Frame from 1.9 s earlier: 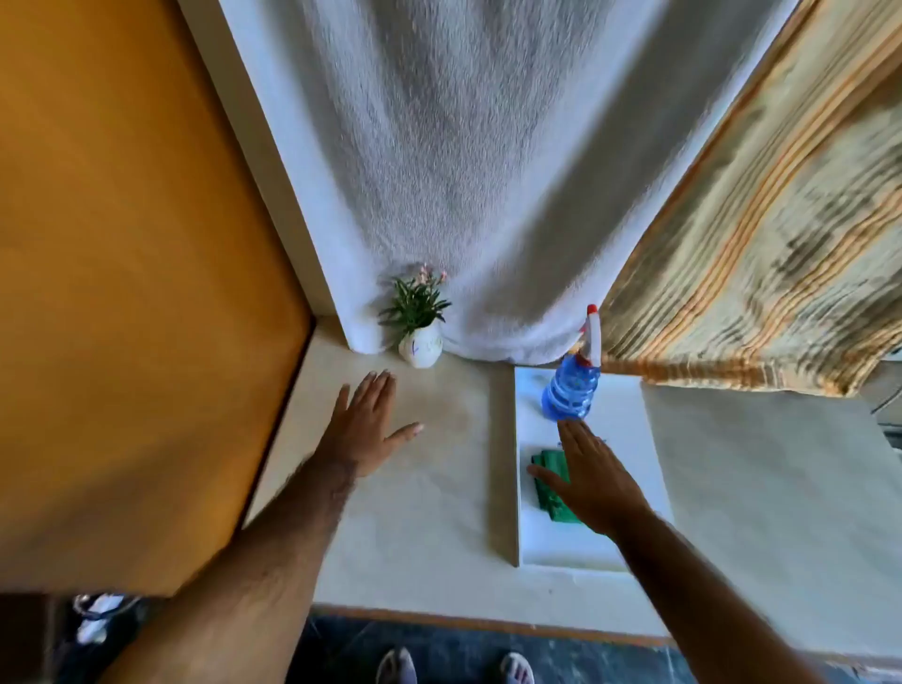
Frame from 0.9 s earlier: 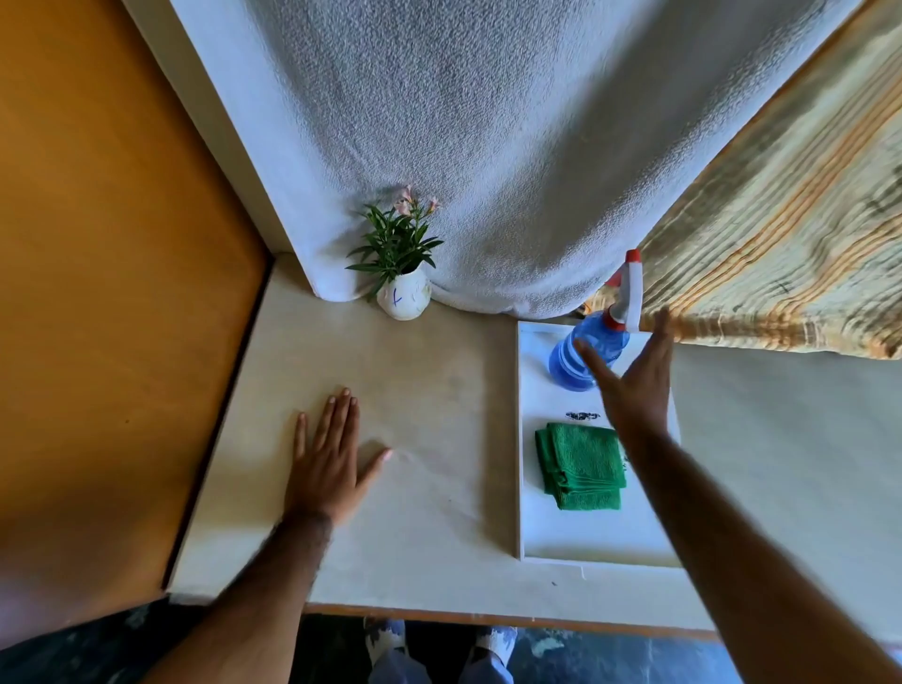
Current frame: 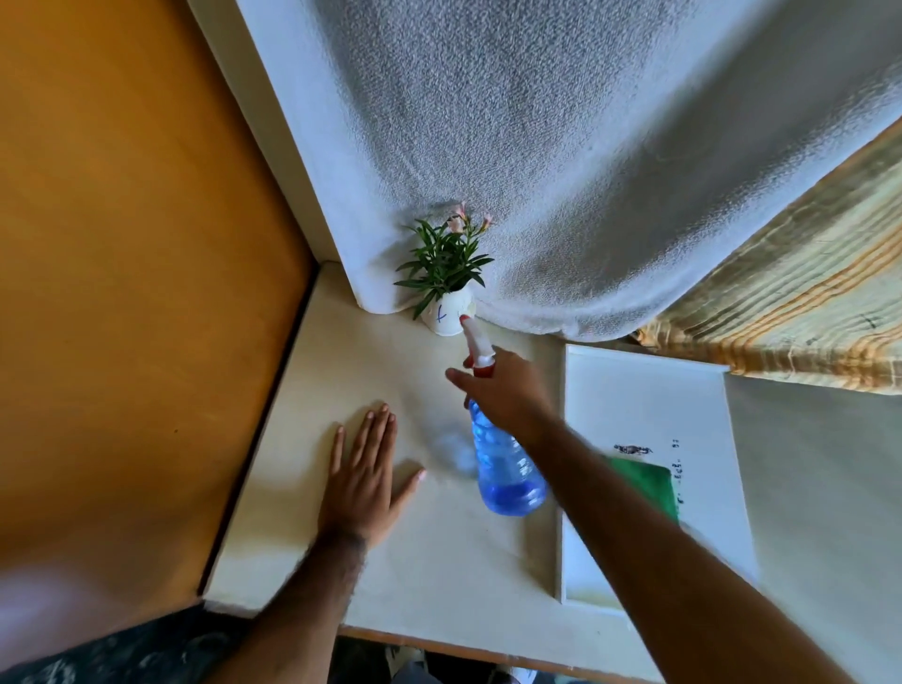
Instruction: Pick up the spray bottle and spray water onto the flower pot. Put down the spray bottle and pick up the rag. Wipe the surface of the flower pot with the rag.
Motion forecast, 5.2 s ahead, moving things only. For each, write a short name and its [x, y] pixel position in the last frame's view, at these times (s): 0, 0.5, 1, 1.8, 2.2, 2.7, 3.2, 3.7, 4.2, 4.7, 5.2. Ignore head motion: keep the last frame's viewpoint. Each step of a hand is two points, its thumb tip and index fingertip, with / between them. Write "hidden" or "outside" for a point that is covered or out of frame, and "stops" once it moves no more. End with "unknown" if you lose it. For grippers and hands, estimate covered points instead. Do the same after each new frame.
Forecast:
blue spray bottle: [498, 440] [480, 436] [481, 438] [607, 351] [645, 358] [653, 368] stops
folded green rag: [644, 488] [644, 488] [644, 488] [644, 488] [644, 488] [644, 488] [623, 501] [559, 447] [427, 341] [430, 339] [439, 339]
right hand: [448, 370]/[467, 374] [450, 363]/[455, 377] [457, 367]/[459, 377] [620, 296]/[626, 285] [647, 304]/[678, 289] [627, 350]/[666, 328] [607, 543]/[613, 475] [576, 462]/[554, 417] [433, 346]/[410, 331] [435, 344]/[413, 334] [440, 349]/[418, 339]

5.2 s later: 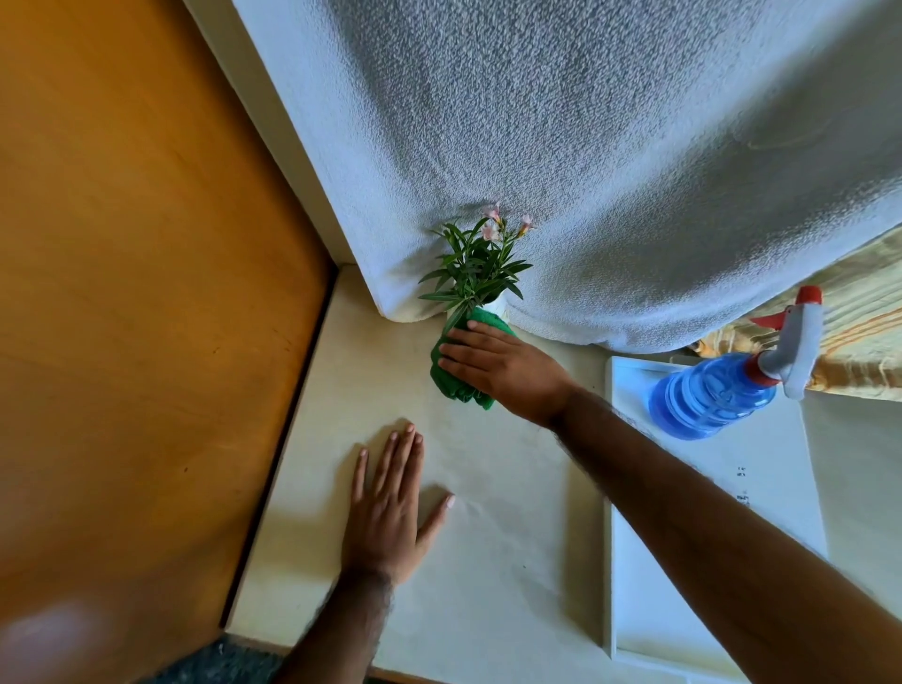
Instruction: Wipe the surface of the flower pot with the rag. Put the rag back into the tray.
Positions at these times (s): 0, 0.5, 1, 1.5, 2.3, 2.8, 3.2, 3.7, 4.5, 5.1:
folded green rag: [471, 358] [464, 361] [459, 360] [451, 356] [442, 375] [454, 380] [458, 378] [476, 373] [598, 457] [676, 540]
right hand: [472, 368]/[447, 357] [469, 369]/[444, 359] [469, 367]/[440, 358] [457, 359]/[433, 359] [459, 376]/[421, 367] [479, 382]/[437, 373] [484, 384]/[442, 370] [483, 381]/[459, 366] [621, 471]/[590, 428] [621, 571]/[671, 498]

